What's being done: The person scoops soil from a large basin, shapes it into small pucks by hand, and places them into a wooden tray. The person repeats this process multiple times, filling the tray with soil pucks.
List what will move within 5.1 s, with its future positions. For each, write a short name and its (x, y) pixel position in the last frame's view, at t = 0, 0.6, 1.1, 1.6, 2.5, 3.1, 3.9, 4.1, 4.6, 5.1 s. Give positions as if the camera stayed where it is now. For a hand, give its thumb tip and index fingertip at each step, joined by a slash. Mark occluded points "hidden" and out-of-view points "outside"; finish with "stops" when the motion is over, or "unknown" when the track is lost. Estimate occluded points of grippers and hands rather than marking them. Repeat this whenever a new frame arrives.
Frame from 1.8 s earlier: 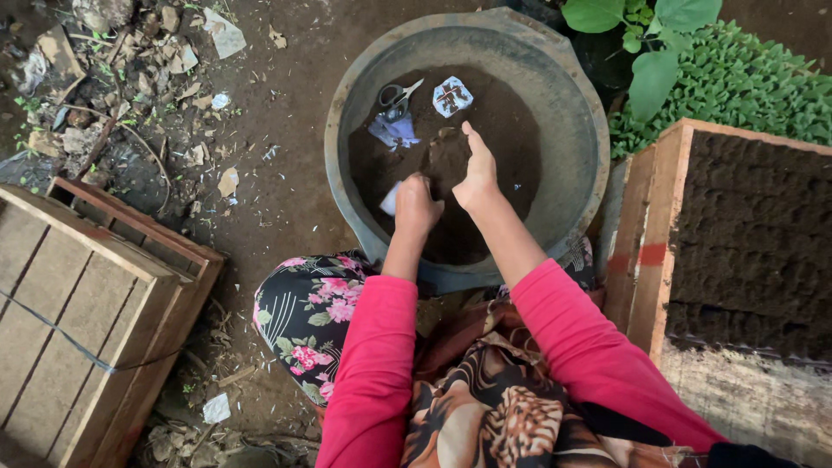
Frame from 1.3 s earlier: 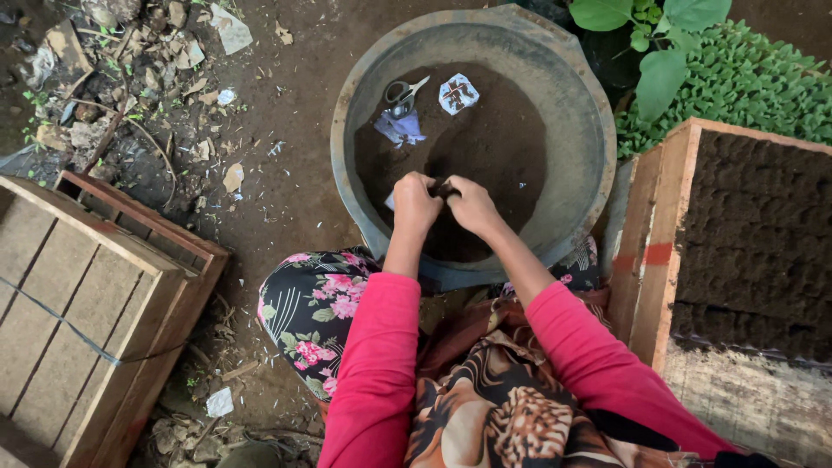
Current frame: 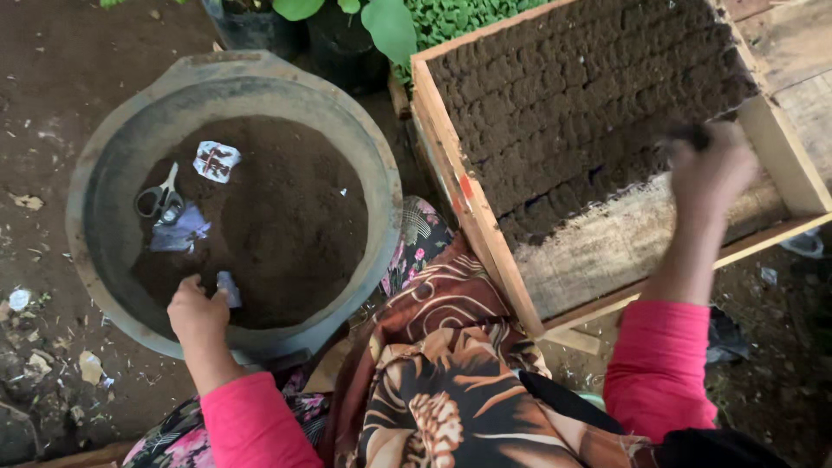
small plastic seedling bag: (686, 135) (671, 147) hidden hidden hidden hidden hidden hidden hidden hidden
small plastic seedling bag: (227, 289) (227, 290) (225, 276) (248, 263) (256, 255) (268, 254) (322, 239) (411, 205) (700, 135) hidden
left hand: (224, 292)/(199, 280) (216, 292)/(214, 296) (223, 275)/(218, 274) (239, 272)/(226, 267) (273, 264)/(258, 261) (266, 265)/(253, 254) (336, 254)/(292, 195) (330, 242)/(310, 204) (222, 291)/(223, 285) (225, 289)/(222, 289)
right hand: (667, 136)/(697, 134) (671, 167)/(667, 145) (259, 255)/(250, 239) (292, 232)/(314, 211) (204, 200)/(206, 211) (274, 262)/(263, 262) (321, 257)/(302, 224) (411, 215)/(407, 186) (690, 145)/(702, 135) (630, 126)/(668, 102)

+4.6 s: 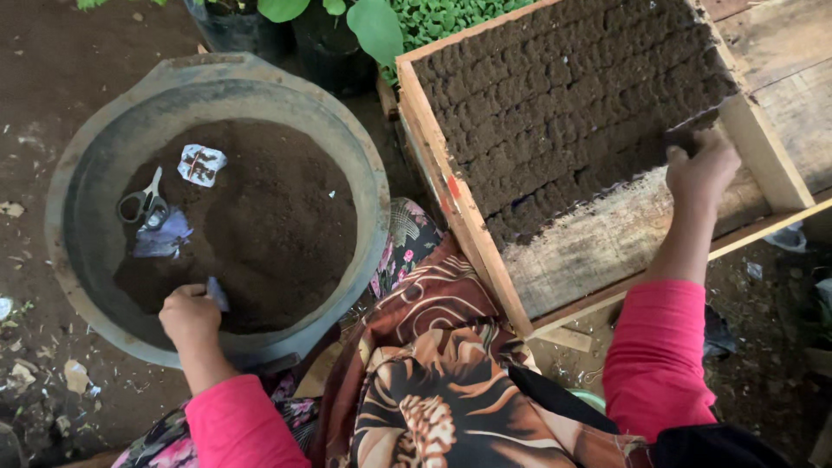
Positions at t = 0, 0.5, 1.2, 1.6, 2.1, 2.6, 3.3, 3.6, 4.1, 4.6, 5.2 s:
small plastic seedling bag: (216, 294) (219, 292) (225, 260) (229, 264) (225, 269) (231, 259) (239, 260) (234, 265) (388, 201) (692, 132) hidden
small plastic seedling bag: hidden hidden hidden hidden hidden hidden hidden hidden hidden (215, 291) (199, 295)
left hand: (208, 296)/(208, 290) (210, 295)/(207, 295) (217, 257)/(222, 259) (225, 264)/(215, 264) (226, 272)/(225, 267) (252, 266)/(240, 266) (239, 274)/(227, 259) (251, 279)/(232, 258) (300, 246)/(287, 227) (211, 290)/(205, 289) (188, 298)/(187, 287)
right hand: (674, 149)/(686, 139) (613, 131)/(652, 106) (242, 263)/(241, 256) (244, 189)/(247, 180) (213, 205)/(231, 212) (186, 191)/(182, 202) (255, 261)/(239, 262) (253, 251)/(241, 254) (383, 215)/(375, 182) (688, 142)/(701, 135) (500, 109)/(514, 77)

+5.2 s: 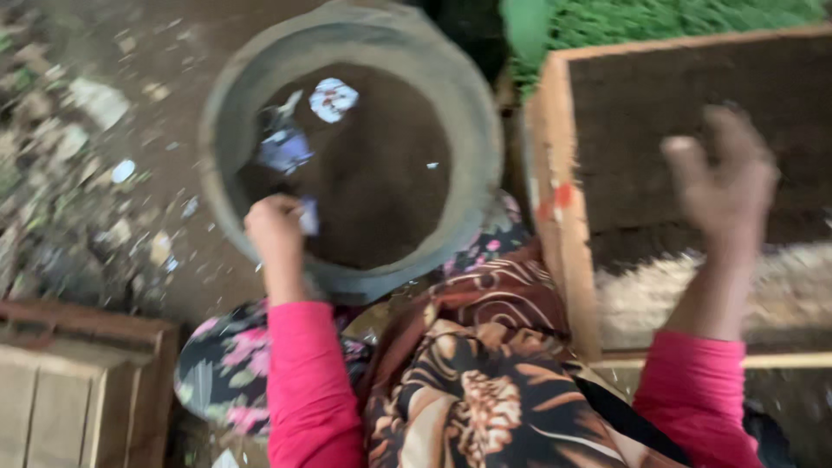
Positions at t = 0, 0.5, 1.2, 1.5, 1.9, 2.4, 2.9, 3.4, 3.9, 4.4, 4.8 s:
small plastic seedling bag: (307, 216) (340, 199) (338, 210) (333, 204) (343, 196) (345, 199) (350, 207) (470, 206) outside outside hidden
left hand: (298, 215)/(300, 205) (333, 194)/(337, 201) (337, 207)/(336, 195) (333, 209)/(328, 197) (356, 212)/(348, 206) (350, 214)/(345, 203) (349, 223)/(341, 193) (466, 227)/(455, 211) (294, 214)/(298, 203) (303, 215)/(300, 217) (306, 197)/(300, 192)
right hand: (677, 141)/(707, 114) (347, 200)/(350, 196) (358, 159)/(353, 174) (354, 137)/(341, 146) (342, 135)/(336, 143) (349, 199)/(343, 194) (373, 202)/(363, 200) (469, 217)/(465, 195) outside outside (605, 118)/(607, 97)

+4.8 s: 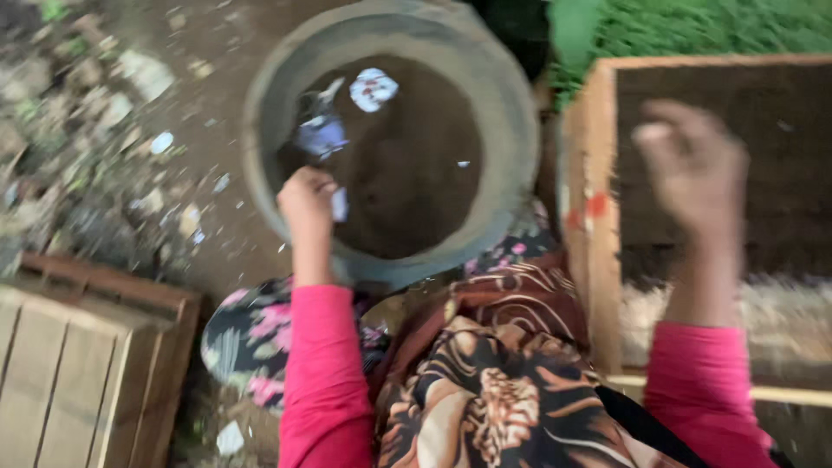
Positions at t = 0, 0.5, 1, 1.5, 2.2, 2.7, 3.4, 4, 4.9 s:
small plastic seedling bag: (337, 203) (370, 182) (363, 194) (364, 186) (374, 189) (375, 194) (376, 192) (679, 190) outside
left hand: (333, 188)/(328, 183) (358, 176)/(366, 183) (365, 195)/(365, 185) (366, 200)/(366, 192) (369, 205)/(366, 191) (386, 212)/(381, 191) (391, 202)/(388, 183) (347, 192)/(330, 174) (335, 203)/(335, 199)
right hand: (646, 130)/(650, 109) (379, 181)/(382, 180) (391, 139)/(405, 149) (379, 124)/(362, 132) (383, 193)/(377, 186) (395, 185)/(382, 183) (388, 194)/(377, 180) (676, 208)/(694, 184) outside

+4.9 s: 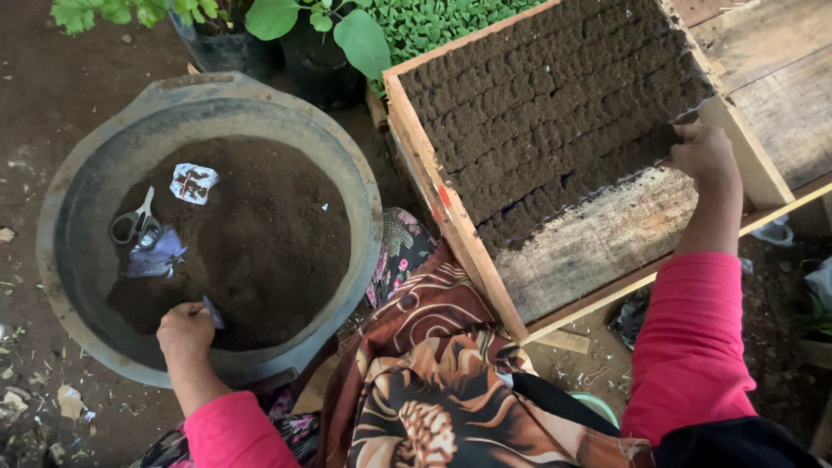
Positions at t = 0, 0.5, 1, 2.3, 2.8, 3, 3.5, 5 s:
small plastic seedling bag: (212, 312) (210, 311) (193, 289) (219, 273) (219, 272) (231, 273) (230, 277) hidden
left hand: (205, 313)/(205, 307) (197, 316)/(194, 319) (190, 286)/(202, 289) (240, 279)/(227, 275) (231, 283)/(220, 275) (230, 283)/(220, 275) (249, 293)/(232, 275) (202, 292)/(189, 300)
right hand: (678, 158)/(669, 133) (499, 108)/(517, 71) (204, 289)/(205, 281) (162, 215)/(163, 225) (214, 269)/(211, 252) (249, 273)/(236, 272) (248, 263)/(227, 258) unknown

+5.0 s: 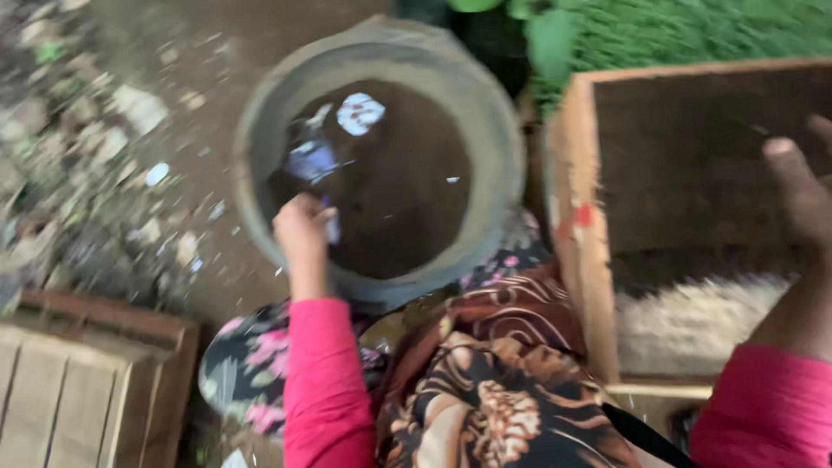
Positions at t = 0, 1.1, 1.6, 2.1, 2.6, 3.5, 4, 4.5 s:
small plastic seedling bag: (329, 222) (343, 212) (348, 210) (350, 212) (358, 211) (730, 186) outside hidden
left hand: (333, 213)/(321, 215) (341, 216)/(345, 212) (354, 222)/(351, 215) (362, 227)/(355, 214) (349, 226)/(349, 207) (355, 210)/(340, 188) (318, 228)/(317, 224) (313, 224)/(315, 222)

